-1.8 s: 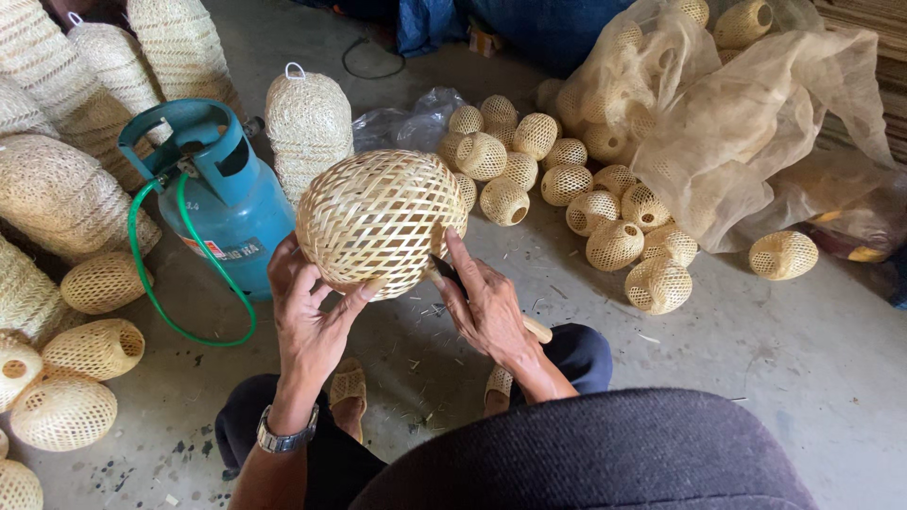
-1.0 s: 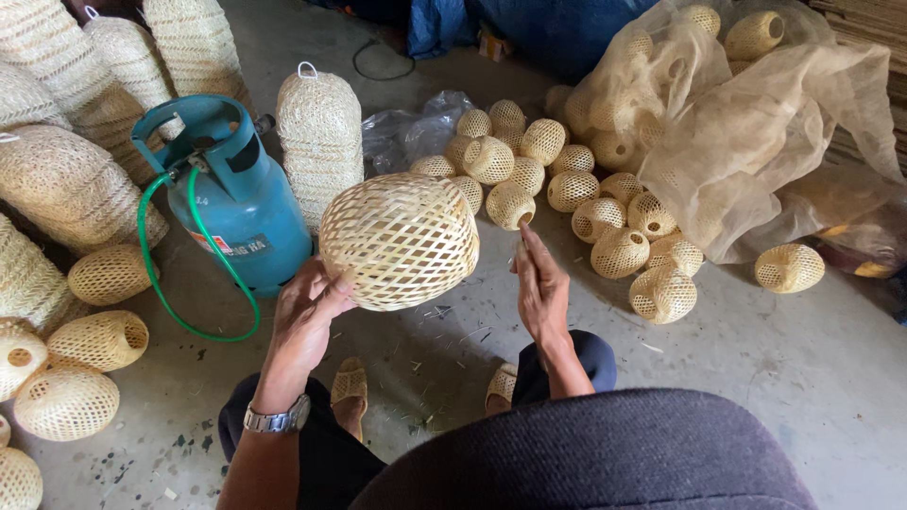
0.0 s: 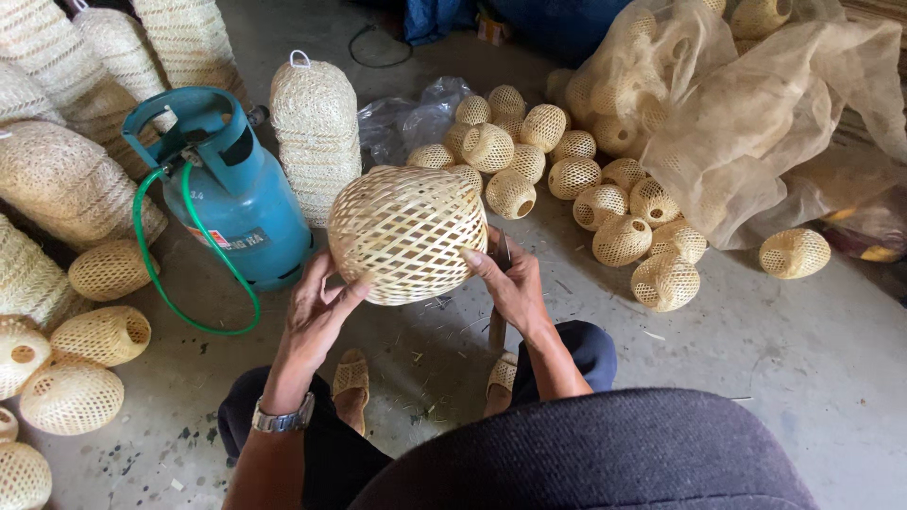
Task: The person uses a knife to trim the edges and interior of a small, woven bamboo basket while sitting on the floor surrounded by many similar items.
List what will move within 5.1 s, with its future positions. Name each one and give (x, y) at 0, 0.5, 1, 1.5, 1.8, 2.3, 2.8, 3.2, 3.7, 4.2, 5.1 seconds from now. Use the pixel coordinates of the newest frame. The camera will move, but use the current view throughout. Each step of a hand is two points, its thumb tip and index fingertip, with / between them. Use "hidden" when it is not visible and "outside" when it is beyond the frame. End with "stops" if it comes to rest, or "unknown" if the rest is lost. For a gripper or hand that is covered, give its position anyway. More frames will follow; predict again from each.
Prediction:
woven bamboo basket: (407, 235) (407, 235) (409, 233) (407, 234) (402, 233) (400, 225) (389, 215) (397, 218) (401, 222) (393, 226) (397, 235)
wooden-handled knife: (500, 293) (493, 292) (491, 291) (493, 288) (493, 293) (495, 287) (493, 289) (472, 301) (476, 305) (497, 292) (488, 286)
left hand: (364, 282)/(356, 246) (371, 279)/(348, 231) (386, 294)/(356, 241) (403, 297)/(352, 235) (395, 293)/(347, 239) (373, 276)/(349, 242) (361, 262)/(350, 243) (368, 264)/(345, 238) (367, 269)/(343, 230) (365, 269)/(347, 251) (375, 277)/(356, 250)
right hand: (468, 256)/(468, 224) (479, 248)/(469, 225) (481, 249)/(469, 231) (469, 260)/(471, 225) (470, 262)/(467, 231) (467, 262)/(473, 214) (445, 268)/(459, 248) (421, 288)/(435, 261) (419, 294)/(429, 260) (457, 265)/(462, 249) (444, 291)/(441, 257)

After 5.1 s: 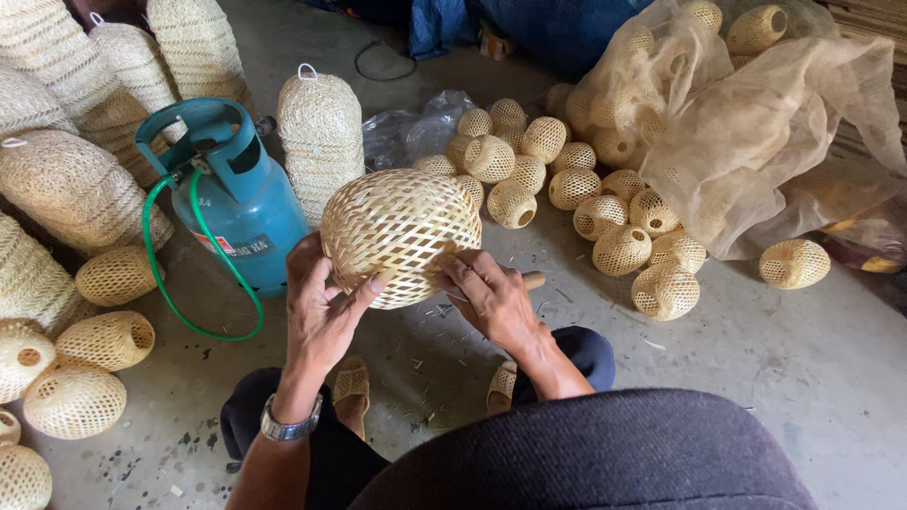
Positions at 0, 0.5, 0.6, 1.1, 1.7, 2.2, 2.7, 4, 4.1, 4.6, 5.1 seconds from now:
woven bamboo basket: (401, 238) (402, 243) (404, 244) (400, 234) (386, 225) (384, 236) (396, 253) (402, 236) (403, 238) (404, 251) (412, 238)
wooden-handled knife: (489, 289) (498, 292) (497, 293) (524, 268) (511, 277) (498, 285) (518, 298) (503, 289) (504, 286) (500, 292) (505, 286)
left hand: (379, 279)/(361, 252) (380, 279)/(355, 242) (386, 282)/(357, 243) (379, 288)/(354, 245) (402, 297)/(352, 281) (407, 314)/(364, 285) (384, 316)/(354, 274) (350, 274)/(344, 235) (359, 284)/(346, 239) (345, 272)/(349, 227) (367, 281)/(358, 243)
right hand: (446, 294)/(443, 260) (449, 314)/(448, 268) (446, 317)/(448, 269) (493, 258)/(518, 220) (490, 255)/(478, 219) (451, 264)/(440, 225) (500, 224)/(487, 236) (483, 270)/(473, 227) (481, 248)/(481, 205) (470, 282)/(476, 238) (472, 270)/(487, 211)

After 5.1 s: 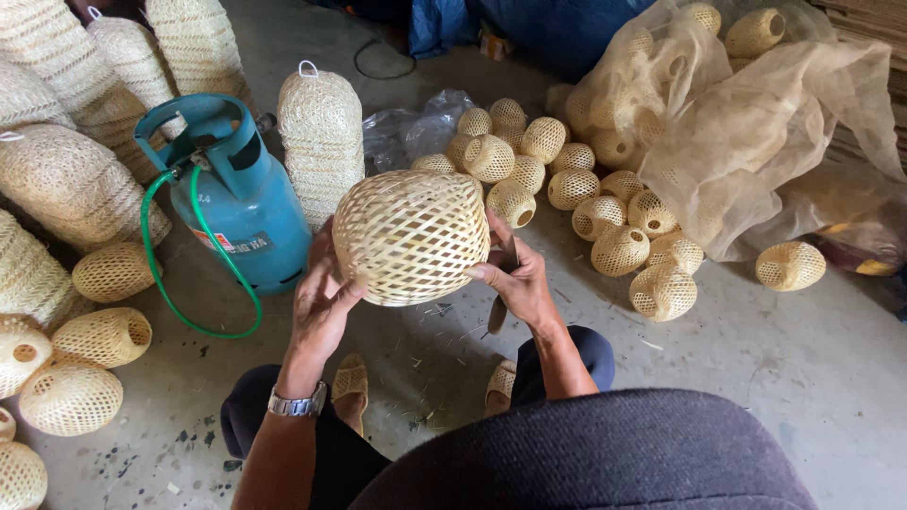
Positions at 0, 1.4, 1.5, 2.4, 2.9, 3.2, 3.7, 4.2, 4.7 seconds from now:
woven bamboo basket: (411, 238) (393, 234) (396, 239) stops
wooden-handled knife: (503, 286) (504, 293) (501, 297) (500, 305) (499, 301) (499, 299) (498, 298) (501, 298) (506, 302)
left hand: (365, 281)/(356, 242) (344, 280)/(329, 222) (354, 285)/(330, 219) (348, 284)/(339, 229) (353, 307)/(323, 232) (344, 281)/(339, 233) (338, 290)/(335, 222) (340, 280)/(337, 235) (354, 280)/(340, 228)
right hand: (470, 270)/(485, 212) (488, 249)/(474, 231) (478, 244)/(464, 230) (462, 270)/(460, 259) (465, 264)/(465, 255) (460, 267)/(457, 262) (458, 280)/(460, 270) (462, 275)/(460, 265) (477, 269)/(471, 263)

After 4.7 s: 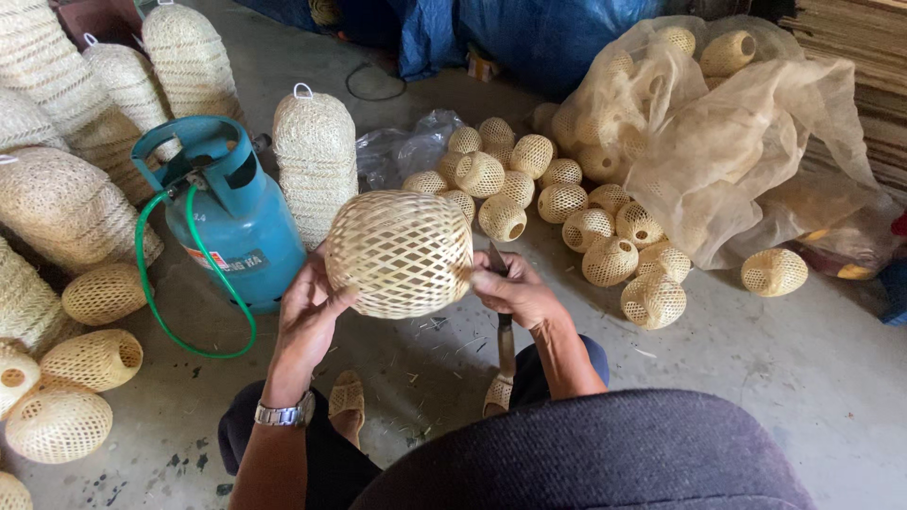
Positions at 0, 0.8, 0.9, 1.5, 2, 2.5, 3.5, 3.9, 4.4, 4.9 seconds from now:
woven bamboo basket: (398, 254) (406, 250) (405, 247) (409, 236) (412, 239) (407, 248) (405, 246) (389, 245) (419, 256) (416, 258)
wooden-handled knife: (503, 309) (503, 301) (507, 304) (506, 293) (505, 298) (509, 299) (504, 324) (478, 377) (489, 318) (484, 314)
left hand: (355, 290)/(341, 239) (358, 277)/(348, 234) (361, 286)/(343, 233) (370, 310)/(335, 234) (373, 300)/(342, 237) (374, 292)/(352, 243) (380, 278)/(369, 255) (370, 271)/(356, 249) (410, 289)/(388, 262) (412, 299)/(387, 275)
right hand: (475, 277)/(468, 272) (473, 278)/(468, 270) (482, 273)/(470, 264) (485, 258)/(477, 262) (483, 259)/(478, 259) (488, 252)/(475, 246) (517, 245)/(487, 249) (471, 344)/(452, 352) (447, 312)/(451, 290) (449, 308)/(454, 289)

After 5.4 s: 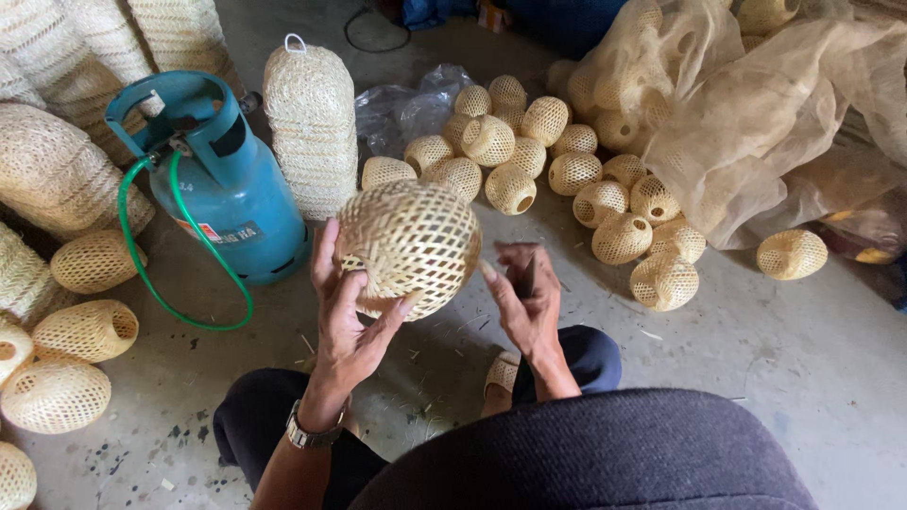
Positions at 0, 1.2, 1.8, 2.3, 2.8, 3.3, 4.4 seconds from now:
woven bamboo basket: (407, 249) (403, 260) (402, 264) (419, 250) (435, 240) (434, 241) (395, 240)
wooden-handled knife: (522, 290) (489, 316) (486, 321) (523, 298) (509, 294) (506, 296) hidden
left hand: (409, 297)/(376, 281) (417, 316)/(392, 283) (419, 322)/(392, 290) (404, 305)/(371, 271) (395, 298)/(382, 250) (393, 293)/(362, 229) (387, 281)/(369, 254)
right hand: (484, 275)/(490, 263) (455, 313)/(445, 292) (450, 315)/(444, 296) (502, 269)/(502, 239) (495, 279)/(493, 241) (490, 287)/(493, 238) (513, 265)/(502, 236)

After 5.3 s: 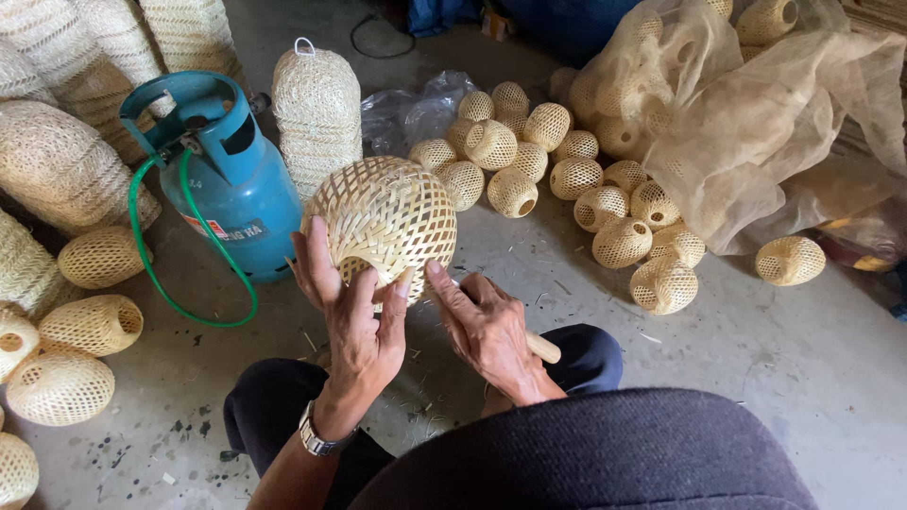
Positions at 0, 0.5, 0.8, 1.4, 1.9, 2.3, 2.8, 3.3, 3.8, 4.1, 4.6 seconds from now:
woven bamboo basket: (380, 229) (375, 223) (392, 225) (419, 241) (420, 229) (418, 233) (416, 233) (400, 227) (399, 235) (386, 227) (389, 221)
wooden-handled knife: (496, 317) (478, 340) (493, 326) (519, 302) (510, 300) (511, 294) (511, 300) (515, 299) (516, 298) (495, 309) hidden
left hand: (405, 280)/(382, 274) (376, 266)/(357, 256) (357, 263)/(351, 231) (344, 265)/(331, 213) (380, 274)/(355, 215) (382, 292)/(347, 220) (380, 286)/(346, 219) (397, 279)/(347, 228) (397, 283)/(350, 229) (388, 277)/(335, 226) (390, 281)/(338, 231)
right hand: (437, 305)/(432, 260) (431, 333)/(424, 296) (475, 293)/(467, 264) (499, 270)/(498, 233) (474, 278)/(476, 243) (486, 261)/(485, 229) (480, 266)/(478, 256) (466, 285)/(466, 239) (449, 295)/(420, 258) (443, 311)/(425, 284) (490, 268)/(488, 234)

